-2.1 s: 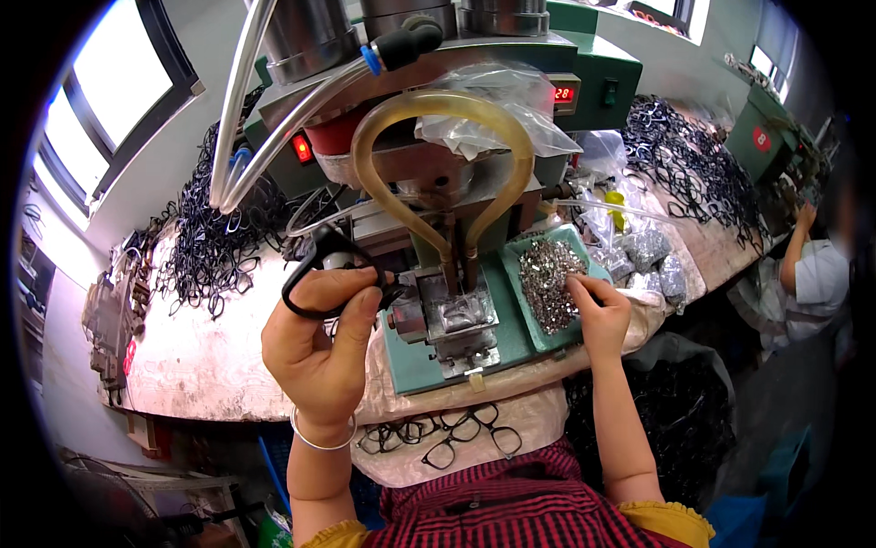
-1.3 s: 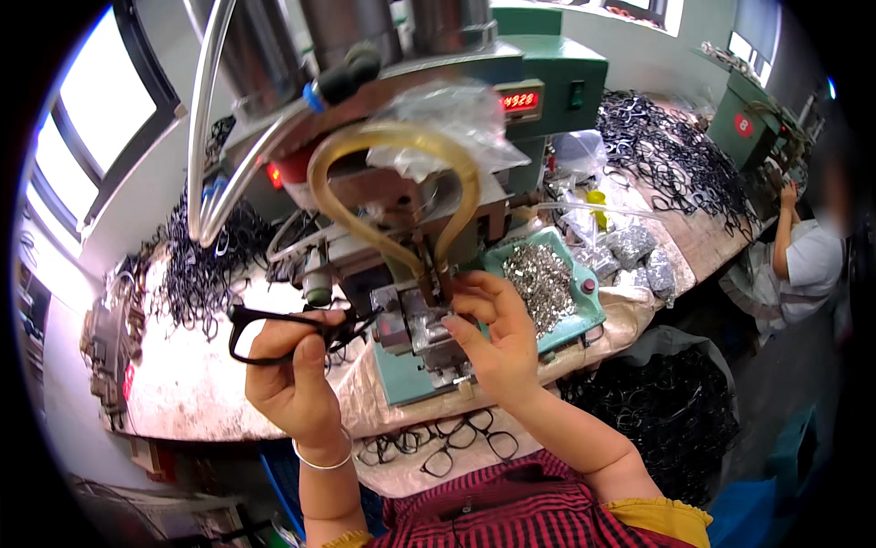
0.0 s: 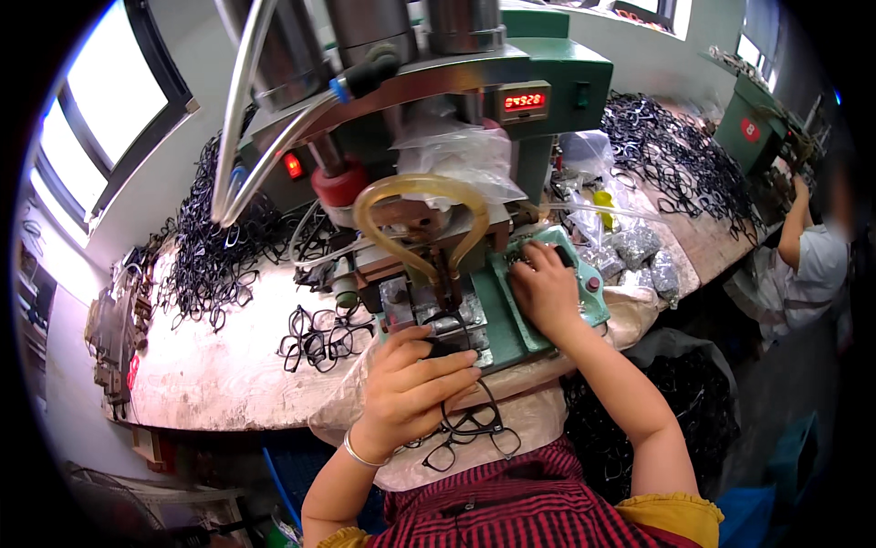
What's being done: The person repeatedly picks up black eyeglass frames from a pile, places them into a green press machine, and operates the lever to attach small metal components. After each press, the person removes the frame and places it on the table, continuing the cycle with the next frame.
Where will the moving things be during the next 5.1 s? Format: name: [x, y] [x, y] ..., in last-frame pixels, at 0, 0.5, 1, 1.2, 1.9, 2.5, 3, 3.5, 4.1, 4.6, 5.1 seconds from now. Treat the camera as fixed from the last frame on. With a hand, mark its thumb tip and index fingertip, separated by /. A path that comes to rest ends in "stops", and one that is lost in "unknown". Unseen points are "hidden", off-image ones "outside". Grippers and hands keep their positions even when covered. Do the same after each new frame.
black eyeglass frame: hidden [301, 346] [303, 339] [311, 334] [308, 353] [460, 366] [467, 374] [467, 374] [467, 374] hidden hidden
black eyeglass frame: hidden hidden hidden hidden hidden hidden [316, 328] [312, 335] [280, 331] [285, 327] [285, 373]
left hand: [468, 388]/[474, 373] [281, 353]/[283, 346] [284, 339]/[293, 325] [299, 337]/[310, 320] [346, 334]/[350, 321] [467, 383]/[475, 368] [284, 361]/[281, 345] [321, 338]/[314, 335] [292, 329]/[289, 316] [273, 308]/[306, 301] [265, 347]/[304, 332]
right hand: [519, 279]/[520, 272] [552, 256]/[549, 246] [608, 319]/[609, 310] [543, 318]/[539, 306] [460, 323]/[470, 272] [506, 276]/[506, 267] [533, 253]/[536, 251] [559, 278]/[562, 272] [465, 303]/[482, 262] [449, 312]/[460, 263] [533, 275]/[535, 266]

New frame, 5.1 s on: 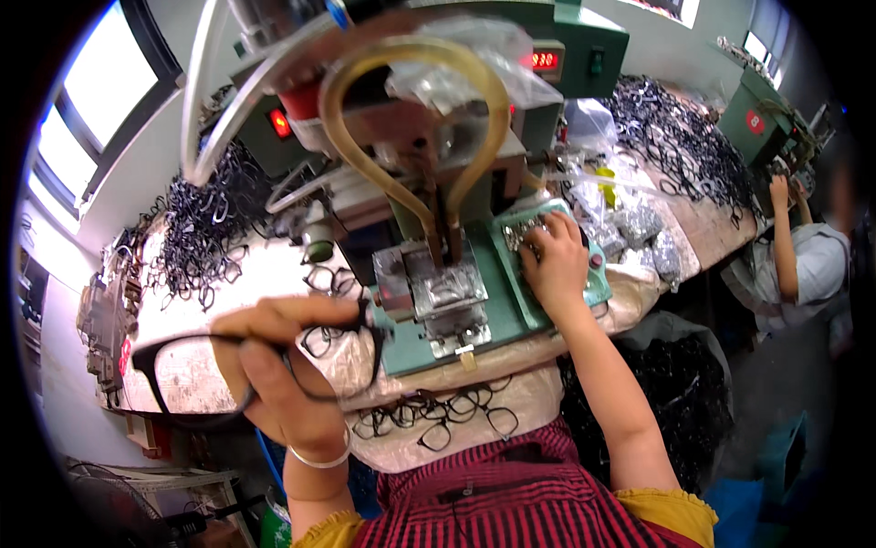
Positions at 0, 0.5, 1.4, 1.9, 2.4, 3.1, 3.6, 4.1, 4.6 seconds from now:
black eyeglass frame: [260, 359] [278, 344] [258, 309] [463, 349] [449, 353] [456, 355] [456, 355] hidden hidden
black eyeglass frame: hidden hidden hidden hidden hidden [311, 314] [309, 305] [279, 275] [326, 329]
left hand: [240, 330]/[283, 311] [249, 316]/[288, 306] [243, 278]/[279, 278] [463, 328]/[477, 344] [409, 348]/[442, 368] [292, 314]/[289, 299] [306, 298]/[306, 297] [278, 287]/[292, 267] [354, 335]/[363, 327]
right hand: [529, 249]/[531, 239] [550, 238]/[548, 233] [446, 283]/[461, 248] [581, 238]/[591, 216] [511, 350]/[520, 344] [566, 286]/[568, 276] [461, 268]/[470, 235] [451, 279]/[463, 234] [477, 301]/[480, 245]

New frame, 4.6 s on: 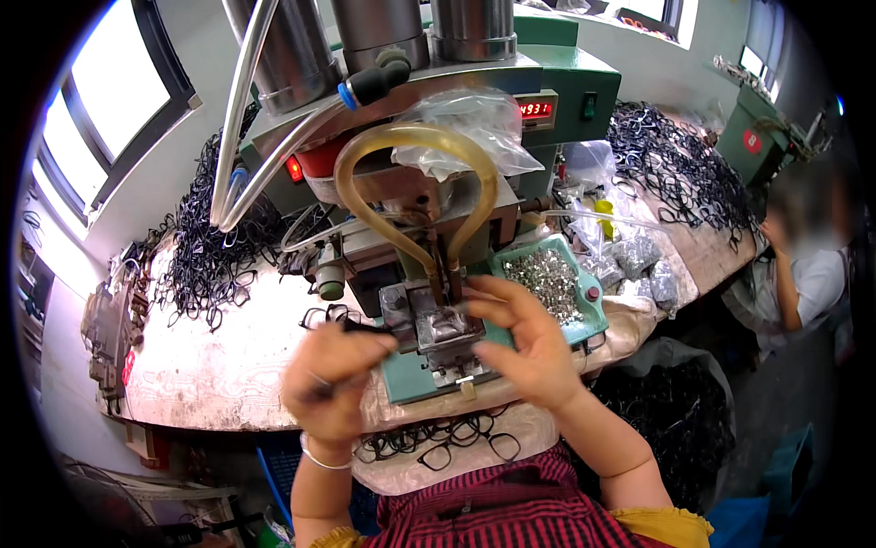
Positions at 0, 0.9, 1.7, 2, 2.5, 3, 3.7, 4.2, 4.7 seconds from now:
black eyeglass frame: [342, 356] [464, 383] [464, 383] [464, 383] hidden hidden hidden hidden hidden
black eyeglass frame: hidden hidden [329, 300] [314, 313] [330, 397] [457, 380] stops
black eyeglass frame: hidden hidden hidden hidden hidden hidden [327, 300] [311, 314] [308, 353]
left hand: [367, 363]/[376, 356] [382, 387]/[378, 376] [332, 311]/[331, 310] [311, 317]/[317, 317] [331, 408]/[335, 404] [459, 396]/[471, 382] [333, 302]/[324, 299] [306, 313]/[313, 317] [293, 354]/[297, 338]
right hand: [482, 334]/[486, 282] [558, 285]/[557, 278] [577, 311]/[577, 303] [491, 307]/[493, 285] [460, 325]/[468, 277] [525, 286]/[528, 274] [549, 274]/[546, 271] [528, 319]/[527, 301] [458, 312]/[477, 263]

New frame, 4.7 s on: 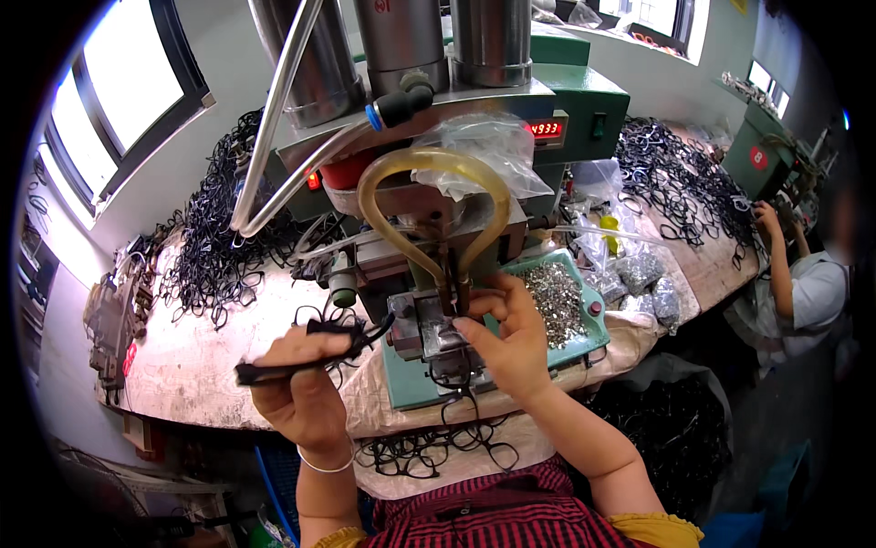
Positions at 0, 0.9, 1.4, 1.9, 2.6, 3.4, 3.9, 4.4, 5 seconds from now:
black eyeglass frame: [315, 356] [461, 391] [461, 391] [461, 391] hidden hidden hidden hidden hidden
black eyeglass frame: hidden [331, 365] [332, 368] [317, 353] [345, 371] [452, 395] stops
black eyeglass frame: hidden hidden hidden hidden hidden [307, 324] [319, 322] [329, 327] [328, 427]
left hand: [300, 357]/[304, 342] [318, 413]/[311, 402] [320, 380]/[307, 376] [305, 341]/[311, 354] [397, 362]/[356, 389] [380, 459]/[372, 450] [334, 342]/[329, 342] [328, 324]/[334, 326] [319, 404]/[348, 415]
right hand: [461, 321]/[480, 274] [571, 303]/[574, 297] [543, 286]/[543, 277] [521, 336]/[517, 323] [461, 336]/[471, 290] [556, 292]/[558, 284] [563, 315]/[563, 306] [498, 320]/[500, 309] [460, 329]/[472, 287]

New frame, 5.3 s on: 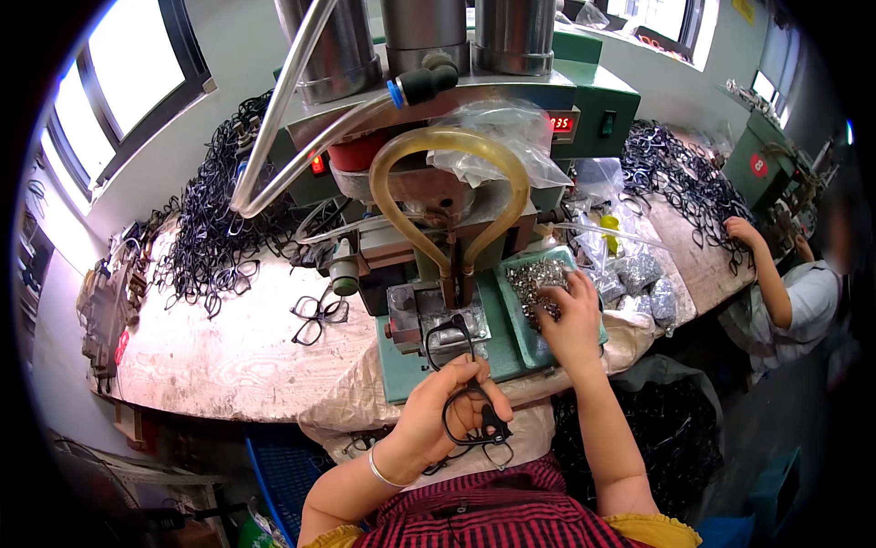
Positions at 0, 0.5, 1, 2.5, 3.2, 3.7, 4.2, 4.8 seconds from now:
black eyeglass frame: [320, 310] [320, 310] [319, 305] [459, 371] [460, 386] [460, 386] [460, 386] hidden
black eyeglass frame: [318, 322] [318, 322] [318, 322] [318, 322] [319, 295] [332, 320] [326, 318] [461, 371]
left hand: [466, 362]/[482, 373] [415, 415]/[425, 419] [312, 306]/[303, 308] [457, 400]/[471, 381] [322, 310]/[317, 300] [327, 315]/[326, 318] [313, 325]/[319, 315] [463, 396]/[473, 382]
right hand: [540, 306]/[543, 289] [534, 297]/[538, 288] [541, 283]/[542, 280] [550, 309]/[553, 298] [549, 291]/[549, 282] [578, 336]/[579, 328] [468, 312]/[483, 274] [548, 310]/[553, 298]

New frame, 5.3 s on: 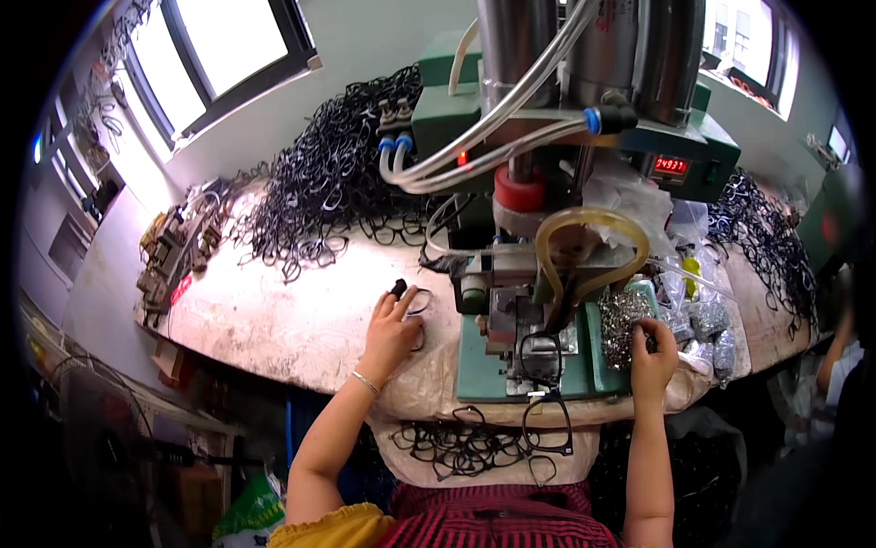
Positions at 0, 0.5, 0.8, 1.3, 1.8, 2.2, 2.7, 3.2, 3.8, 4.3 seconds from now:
black eyeglass frame: hidden [409, 261] [381, 307] [423, 331] [544, 381] [544, 393] [544, 393] [544, 393] [544, 393] hidden
black eyeglass frame: hidden hidden hidden hidden [388, 256] [388, 256] [388, 257] [391, 307] [448, 388] [546, 387]
left hand: [414, 323]/[419, 315] [418, 270]/[414, 270] [396, 312]/[393, 313] [412, 332]/[419, 321] [532, 407]/[553, 392] [477, 410]/[485, 397] [387, 259]/[385, 255] [394, 319]/[392, 313] [433, 364]/[461, 383] [557, 370]/[563, 385]
right hand: [639, 331]/[640, 325] [643, 338]/[648, 332] [616, 355]/[621, 345] [555, 325]/[577, 290] [623, 338]/[627, 329] [626, 327]/[629, 321] [631, 309]/[631, 301] [626, 359]/[629, 349] [555, 332]/[579, 292] [620, 340]/[625, 331]

